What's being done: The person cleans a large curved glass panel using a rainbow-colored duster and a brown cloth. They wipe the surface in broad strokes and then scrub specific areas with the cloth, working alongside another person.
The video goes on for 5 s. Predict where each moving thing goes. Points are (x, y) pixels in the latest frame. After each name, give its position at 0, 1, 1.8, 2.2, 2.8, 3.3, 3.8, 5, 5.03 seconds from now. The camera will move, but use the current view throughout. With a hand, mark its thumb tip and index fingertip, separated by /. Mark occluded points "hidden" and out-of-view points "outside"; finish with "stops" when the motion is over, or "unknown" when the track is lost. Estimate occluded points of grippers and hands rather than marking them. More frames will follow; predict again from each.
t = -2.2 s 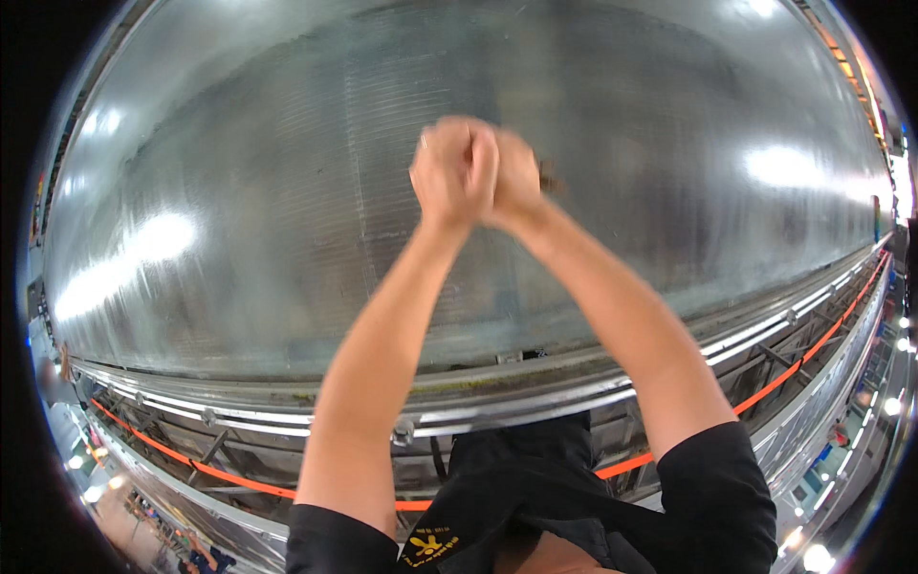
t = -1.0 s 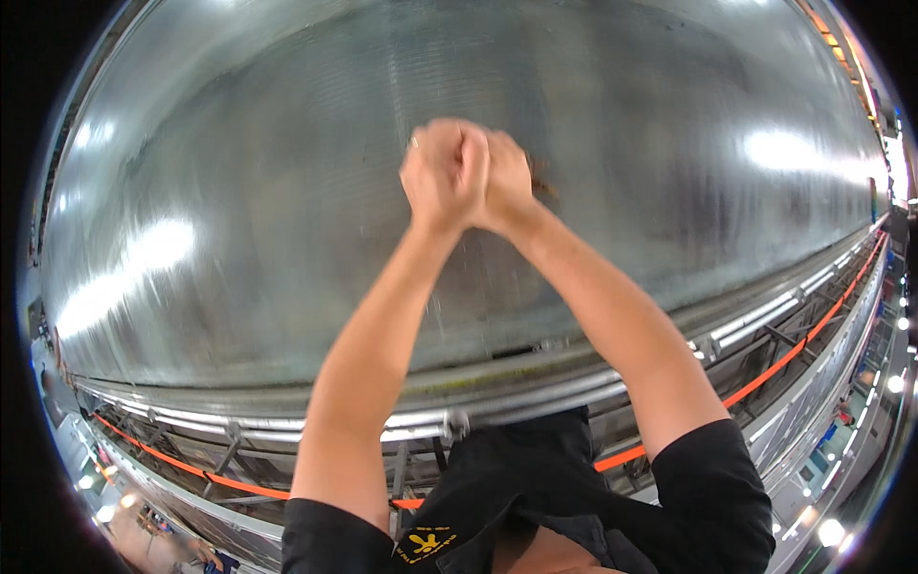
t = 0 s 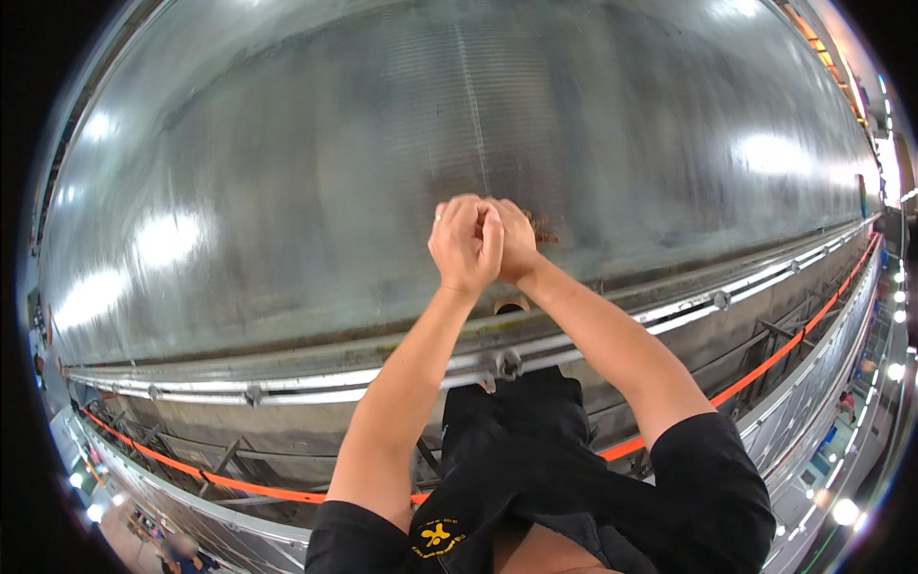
brown cloth: (538, 232) (468, 229) (412, 249) (386, 260) (326, 46) (309, 222) (278, 173) (234, 162) (233, 147)
left hand: (490, 206)/(488, 209) (415, 210)/(417, 212) (343, 5)/(345, 19) (333, 245)/(335, 249) (270, 23)/(280, 32) (260, 205)/(270, 206) (230, 153)/(239, 158) (189, 148)/(200, 149) (188, 130)/(201, 131)
right hand: (463, 230)/(468, 221) (399, 231)/(401, 221) (330, 54)/(339, 37) (329, 264)/(330, 252) (267, 63)/(275, 49) (262, 226)/(265, 214) (243, 183)/(244, 173) (203, 176)/(205, 166) (200, 159)/(203, 150)

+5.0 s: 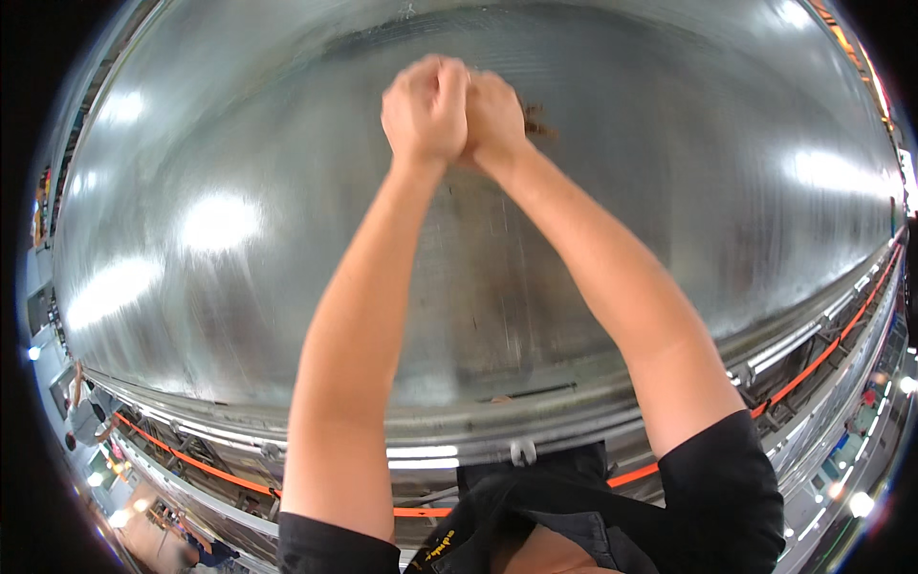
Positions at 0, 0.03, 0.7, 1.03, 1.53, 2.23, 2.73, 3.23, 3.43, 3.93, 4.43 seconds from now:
brown cloth: (532, 122) (524, 100) (508, 325) (469, 229) (429, 239) (377, 252) (357, 311) (343, 359) (312, 294) (295, 335) (284, 368)
left hand: (453, 72)/(455, 81) (445, 44)/(450, 56) (447, 312)/(447, 310) (394, 198)/(397, 200) (342, 6)/(350, 16) (304, 232)/(311, 232) (259, 63)/(276, 64) (290, 356)/(294, 355) (256, 276)/(262, 276) (208, 103)/(223, 100) (243, 364)/(247, 363)
right hand: (434, 125)/(437, 112) (428, 99)/(431, 86) (426, 315)/(430, 307) (385, 227)/(387, 215) (346, 56)/(351, 36) (318, 251)/(319, 235) (282, 87)/(284, 70) (309, 352)/(309, 343) (269, 287)/(267, 271) (243, 124)/(250, 118) (261, 356)/(262, 350)

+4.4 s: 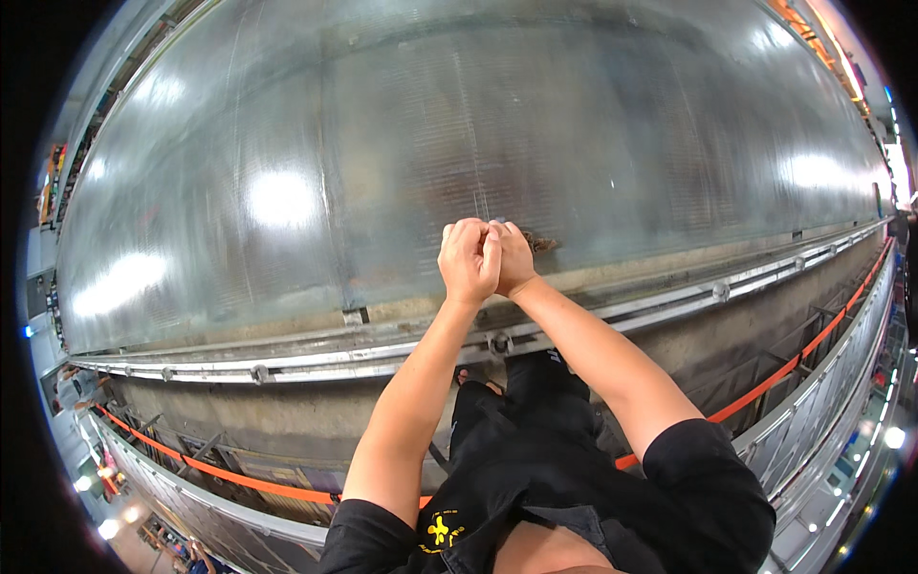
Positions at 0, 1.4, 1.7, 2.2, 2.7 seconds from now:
brown cloth: (535, 243) (451, 180) (419, 40) (390, 199) (346, 127)
left hand: (494, 231)/(491, 234) (396, 158)/(395, 163) (365, 15)/(359, 22) (337, 187)/(341, 190) (292, 110)/(302, 116)
right hand: (470, 250)/(474, 243) (387, 189)/(389, 180) (357, 43)/(359, 40) (339, 211)/(340, 202) (305, 145)/(302, 137)

